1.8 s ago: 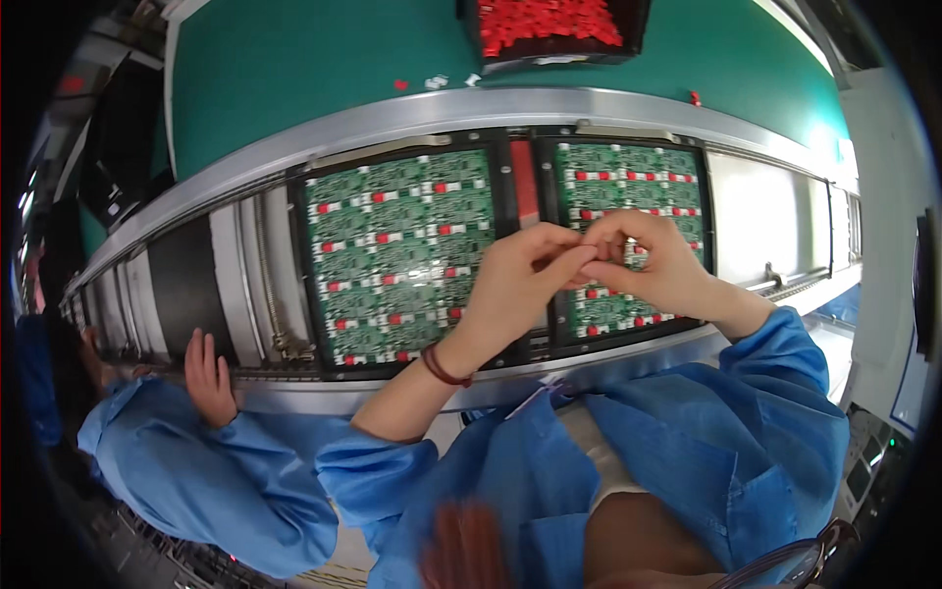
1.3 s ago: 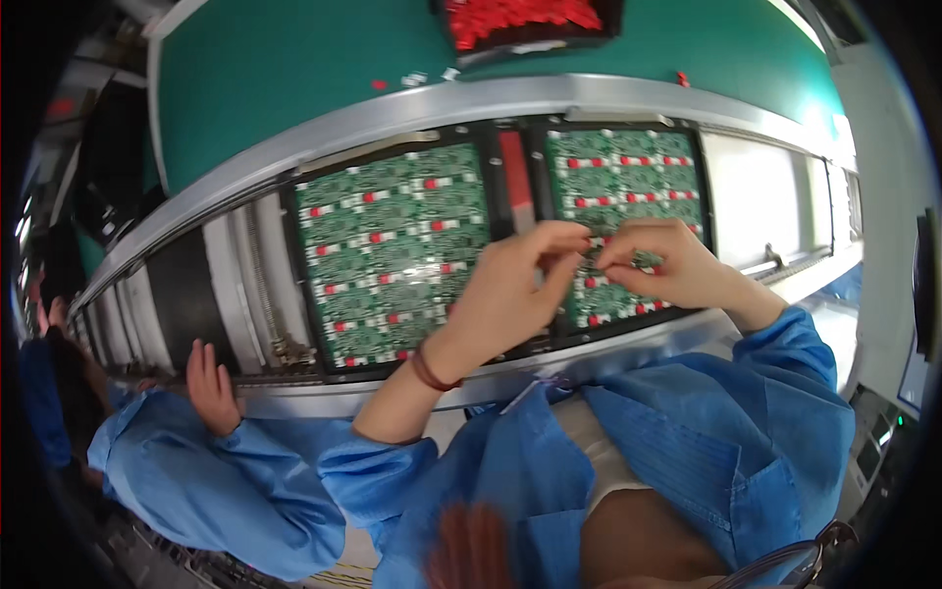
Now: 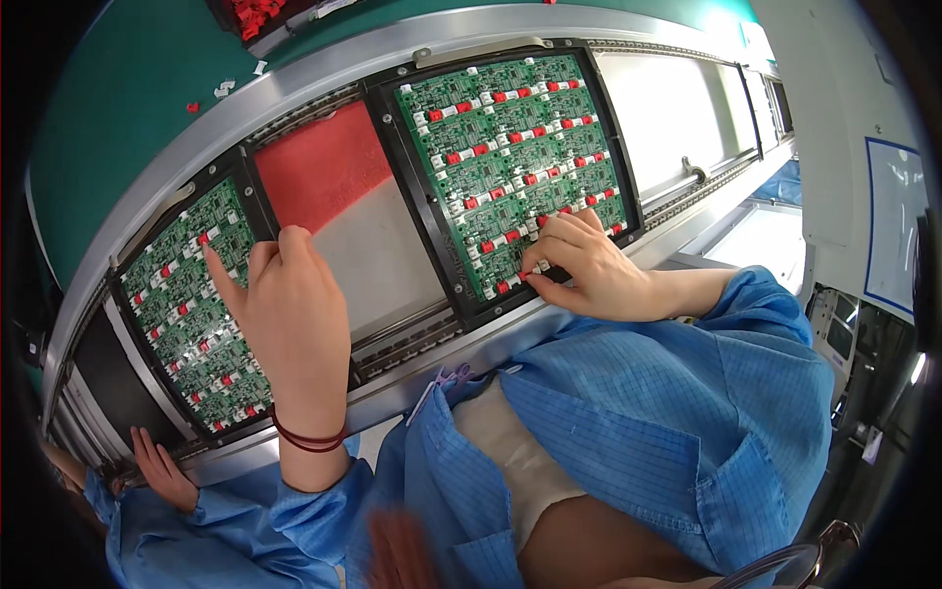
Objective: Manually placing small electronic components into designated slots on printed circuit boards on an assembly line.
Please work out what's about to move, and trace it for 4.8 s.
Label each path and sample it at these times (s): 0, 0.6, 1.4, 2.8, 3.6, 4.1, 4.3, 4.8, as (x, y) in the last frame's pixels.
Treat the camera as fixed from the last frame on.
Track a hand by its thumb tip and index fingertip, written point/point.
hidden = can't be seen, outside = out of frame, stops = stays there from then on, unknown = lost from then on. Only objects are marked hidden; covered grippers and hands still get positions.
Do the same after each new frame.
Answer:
black tray with green circuit boards: (199, 309) (698, 149) stops
small red connector: (524, 275) (508, 300) hidden hidden hidden hidden hidden hidden
left hand: (306, 247)/(306, 257) (286, 274)/(289, 261) (230, 553)/(234, 562) (773, 79)/(778, 51) (793, 97)/(799, 76) (825, 99)/(830, 83) (837, 110)/(840, 97) (831, 167)/(828, 156)
right hand: (537, 281)/(532, 274) (517, 297)/(497, 284) (374, 275)/(327, 243) (775, 87)/(775, 45) (803, 97)/(804, 82) (801, 112)/(796, 102) (822, 37)/(820, 25) outside

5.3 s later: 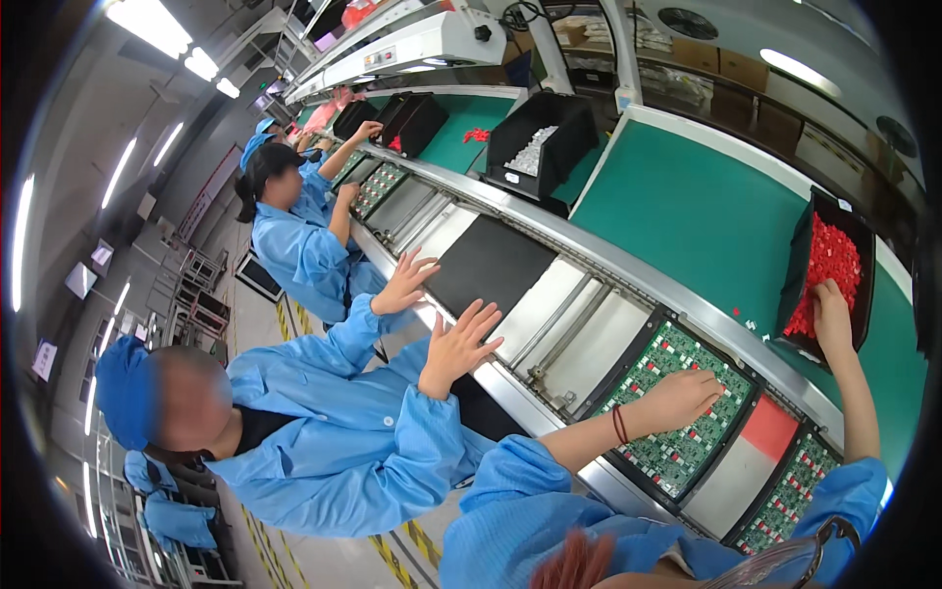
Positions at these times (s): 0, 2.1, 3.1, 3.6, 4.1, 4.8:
left hand: (715, 399)/(714, 395) (482, 316)/(513, 304) (768, 385)/(767, 398) (789, 392)/(788, 402) (725, 401)/(740, 395) (744, 378)/(744, 387)

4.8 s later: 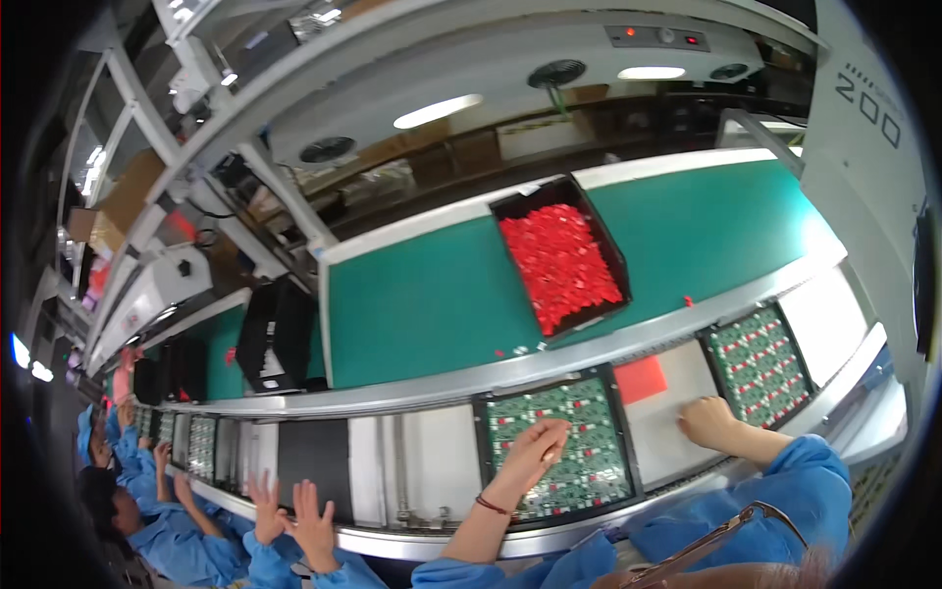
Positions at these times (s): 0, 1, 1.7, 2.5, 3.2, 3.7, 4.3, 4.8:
small red connector: hidden hidden (591, 467) (583, 461) (621, 429) (608, 429) (604, 454) hidden
handful of small red connectors: hidden hidden hidden hidden hidden hidden (501, 377) (501, 411)
left hand: (560, 425)/(568, 427) (646, 432)/(638, 442) (588, 477)/(570, 483) (587, 466)/(575, 467) (614, 436)/(614, 444) (590, 419)/(597, 427) (495, 378)/(505, 369) (489, 417)/(492, 424)
right hand: (681, 424)/(687, 418) (646, 447)/(642, 429) (600, 467)/(595, 462) (592, 468)/(582, 459) (631, 433)/(626, 422) (615, 438)/(611, 423) (607, 460)/(607, 449) (624, 475)/(628, 470)

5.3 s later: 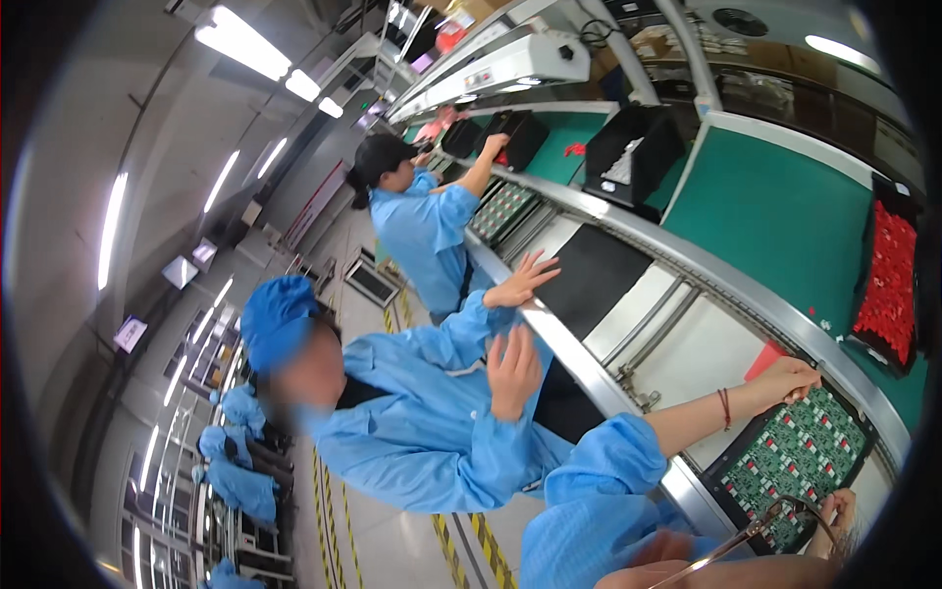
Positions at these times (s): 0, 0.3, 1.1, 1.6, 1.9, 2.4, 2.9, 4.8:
handful of small red connectors: (808, 389) (796, 391) (839, 331) (839, 326) (841, 326) (845, 327) (853, 373) (858, 382)
left hand: (816, 372)/(813, 388) (807, 376)/(798, 397) (839, 339)/(839, 346) (836, 334)/(838, 336) (828, 330)/(830, 334) (842, 325)/(846, 327) (853, 369)/(855, 366) (855, 383)/(858, 377)
right hand: (833, 498)/(834, 498) (821, 503)/(823, 502) (872, 442)/(873, 443) (866, 437)/(868, 435) (859, 458)/(859, 462) (871, 477)/(871, 476) (876, 469)/(875, 468) unknown

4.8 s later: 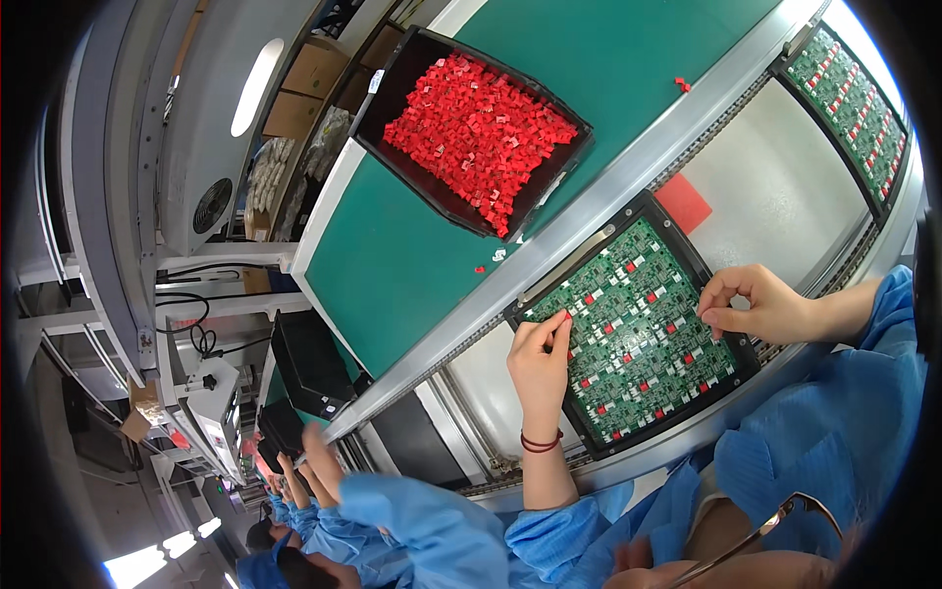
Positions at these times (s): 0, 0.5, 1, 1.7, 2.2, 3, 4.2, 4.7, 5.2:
small red connector: hidden (690, 315) (696, 300) (672, 313) (658, 321) (665, 354) (650, 425) (638, 379) (648, 328)
handful of small red connectors: (567, 315) (560, 315) (566, 307) (530, 335) hidden hidden hidden hidden hidden
left hand: (565, 325)/(560, 314) (561, 324)/(555, 313) (566, 319)/(562, 307) (553, 324)/(528, 300) (517, 335)/(519, 324) (537, 366)/(543, 361) (543, 435)/(549, 428) (555, 393)/(557, 392) (556, 339)/(564, 335)

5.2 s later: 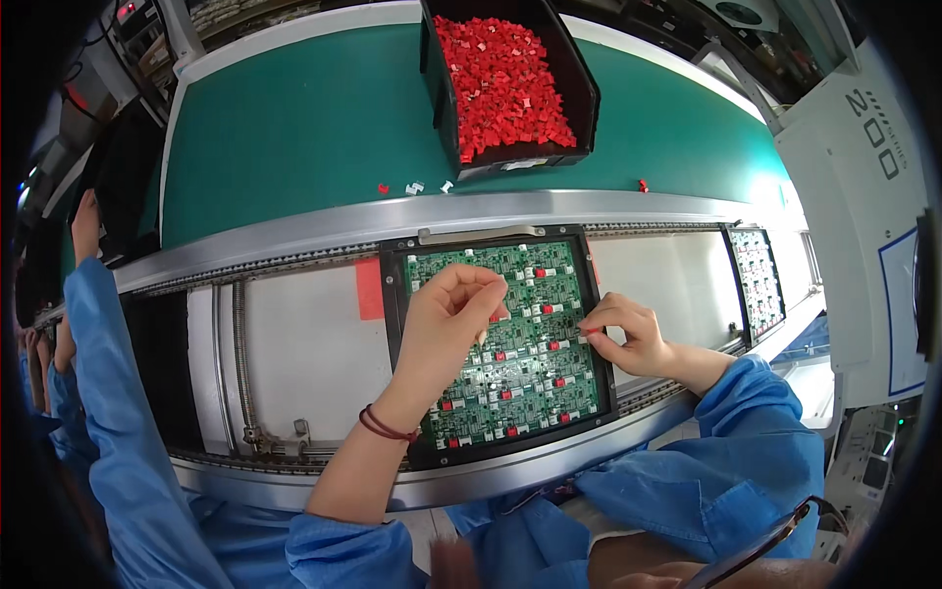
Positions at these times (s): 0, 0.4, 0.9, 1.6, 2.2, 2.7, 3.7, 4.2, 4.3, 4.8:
small red connector: (586, 333) (569, 298) (528, 269) (516, 286) (510, 289) hidden hidden hidden hidden hidden
left hand: (498, 283)/(502, 287) (472, 286)/(481, 288) (437, 304)/(442, 304) (423, 309)/(428, 311) (409, 312)/(413, 315) (466, 323)/(466, 305) unknown
right hand: (590, 337)/(585, 329) (583, 305)/(573, 292) (543, 275)/(532, 264) (526, 292)/(519, 286) (520, 296)/(513, 285) unknown

